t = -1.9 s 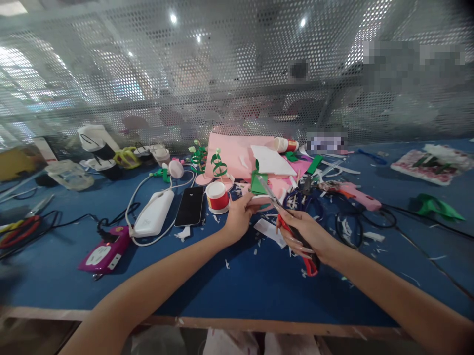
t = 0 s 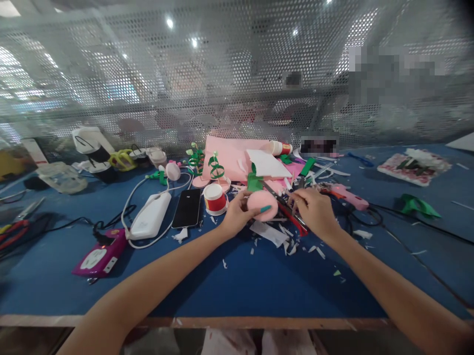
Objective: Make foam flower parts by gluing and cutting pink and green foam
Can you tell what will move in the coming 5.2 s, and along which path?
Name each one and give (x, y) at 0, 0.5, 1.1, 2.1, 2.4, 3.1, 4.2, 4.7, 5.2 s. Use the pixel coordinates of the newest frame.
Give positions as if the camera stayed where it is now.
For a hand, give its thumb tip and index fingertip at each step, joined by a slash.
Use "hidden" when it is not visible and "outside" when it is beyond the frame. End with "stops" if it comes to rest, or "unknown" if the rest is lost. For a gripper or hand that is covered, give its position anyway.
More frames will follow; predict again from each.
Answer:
red-handled scissors: (287, 209) (287, 209) (287, 209) (287, 209) (287, 209) (285, 198) (289, 192) stops
pink foam disc: (262, 205) (266, 204) (268, 207) (270, 203) (256, 195) (254, 197) (255, 203) hidden hidden
left hand: (264, 211)/(256, 194) (263, 206)/(260, 196) (253, 202)/(251, 213) (260, 206)/(257, 188) (255, 199)/(252, 188) (246, 193)/(246, 185) (260, 208)/(264, 195) unknown
right hand: (292, 194)/(290, 202) (286, 197)/(283, 196) (276, 205)/(280, 212) (279, 204)/(282, 207) (283, 200)/(296, 185) (285, 207)/(291, 207) (286, 203)/(291, 200) stops

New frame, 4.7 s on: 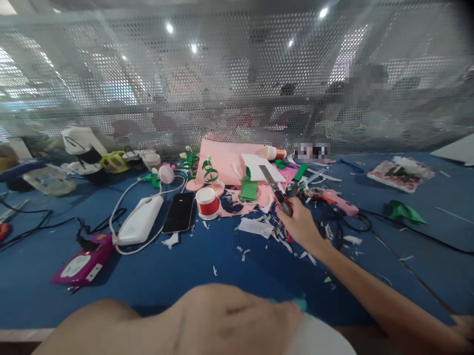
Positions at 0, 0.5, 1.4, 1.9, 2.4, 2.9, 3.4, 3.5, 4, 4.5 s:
red-handled scissors: (280, 198) (281, 196) (278, 199) (270, 207) (268, 209) (271, 209) (274, 209) (274, 209) (278, 214) (278, 214)
right hand: (278, 209)/(282, 208) (279, 208)/(284, 206) (271, 209)/(275, 210) (263, 219)/(269, 219) (264, 215)/(267, 220) (267, 214)/(265, 214) (271, 214)/(267, 219) (271, 213)/(269, 220) (272, 216)/(275, 226) (271, 217)/(275, 226)

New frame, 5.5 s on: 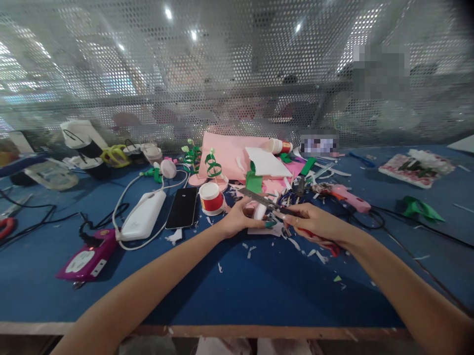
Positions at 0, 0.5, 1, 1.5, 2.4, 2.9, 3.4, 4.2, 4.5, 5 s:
red-handled scissors: (286, 212) (284, 211) (286, 208) (282, 208) (279, 213) (290, 195) (285, 213) (282, 220) stops
pink foam disc: (259, 211) (259, 210) (256, 204) (256, 205) (252, 202) (250, 199) (255, 204) stops
left hand: (267, 225)/(266, 198) (267, 224)/(265, 197) (263, 216)/(260, 192) (265, 220)/(262, 193) (263, 216)/(259, 189) (254, 199)/(259, 194) (261, 208)/(256, 195) (257, 206)/(255, 193) (256, 206)/(255, 194) (260, 209)/(258, 201)
right hand: (281, 217)/(284, 226) (280, 218)/(281, 225) (279, 214)/(281, 222) (277, 215)/(276, 219) (275, 219)/(277, 225) (282, 202)/(287, 208) (276, 207)/(278, 212) (271, 216)/(271, 192) (271, 216)/(271, 194) (271, 217)/(268, 196)

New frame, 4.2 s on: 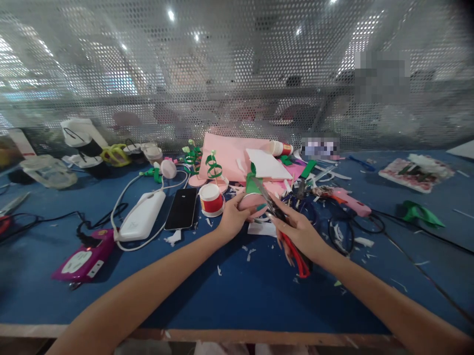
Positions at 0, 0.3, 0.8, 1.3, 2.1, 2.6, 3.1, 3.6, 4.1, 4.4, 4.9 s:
left hand: (258, 208)/(255, 195) (256, 208)/(256, 196) (261, 212)/(259, 203) (255, 210)/(258, 200) (257, 213)/(260, 205) (256, 214)/(263, 205) (254, 212)/(262, 204) (255, 212)/(262, 204) (254, 209)/(259, 207) (255, 209)/(261, 201) (256, 211)/(262, 207)
right hand: (272, 218)/(272, 194) (272, 219)/(272, 196) (272, 220)/(269, 198) (271, 221)/(270, 197) (272, 220)/(269, 197) (272, 221)/(268, 198) (270, 221)/(268, 198) (270, 223)/(267, 199) (268, 226)/(265, 201) (271, 222)/(271, 198) (270, 226)/(267, 201)

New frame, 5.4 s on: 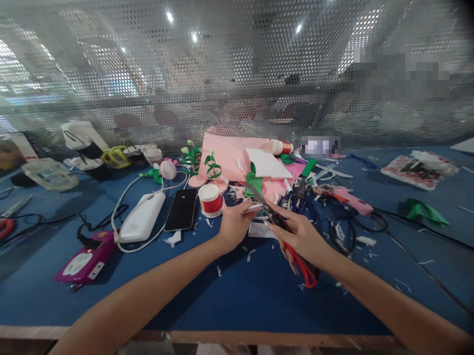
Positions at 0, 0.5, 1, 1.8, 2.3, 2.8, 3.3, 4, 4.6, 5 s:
red-handled scissors: (282, 228) (281, 228) (281, 226) (280, 226) (279, 227) (277, 230) (286, 211) (283, 209) (281, 210) (284, 222)
left hand: (254, 212)/(261, 208) (255, 212)/(260, 209) (254, 210)/(258, 209) (255, 212)/(261, 208) (254, 211)/(259, 209) (253, 209)/(254, 207) (255, 206)/(251, 192) (255, 203)/(259, 205) (263, 215)/(263, 202) (258, 207)/(253, 193)
right hand: (269, 227)/(265, 201) (268, 227)/(265, 202) (268, 226)/(266, 200) (269, 227)/(265, 202) (268, 229)/(264, 203) (266, 231)/(262, 203) (277, 210)/(284, 188) (275, 213)/(280, 187) (273, 214)/(276, 188) (273, 216)/(276, 193)

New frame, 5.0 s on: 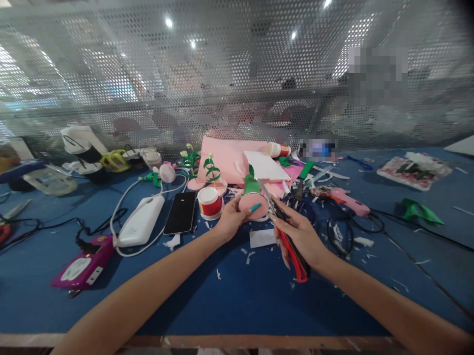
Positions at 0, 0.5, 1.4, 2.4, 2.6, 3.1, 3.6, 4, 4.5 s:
left hand: (257, 209)/(252, 195) (253, 205)/(252, 195) (253, 207)/(248, 194) (256, 215)/(257, 204) (255, 215)/(257, 206) (255, 214)/(259, 209) stops
right hand: (272, 219)/(275, 195) (272, 219)/(272, 197) (271, 220)/(273, 199) (269, 223)/(269, 200) (269, 224)/(268, 201) (268, 225)/(268, 201) (268, 225)/(268, 201) (267, 226)/(267, 203) (266, 227)/(265, 204)

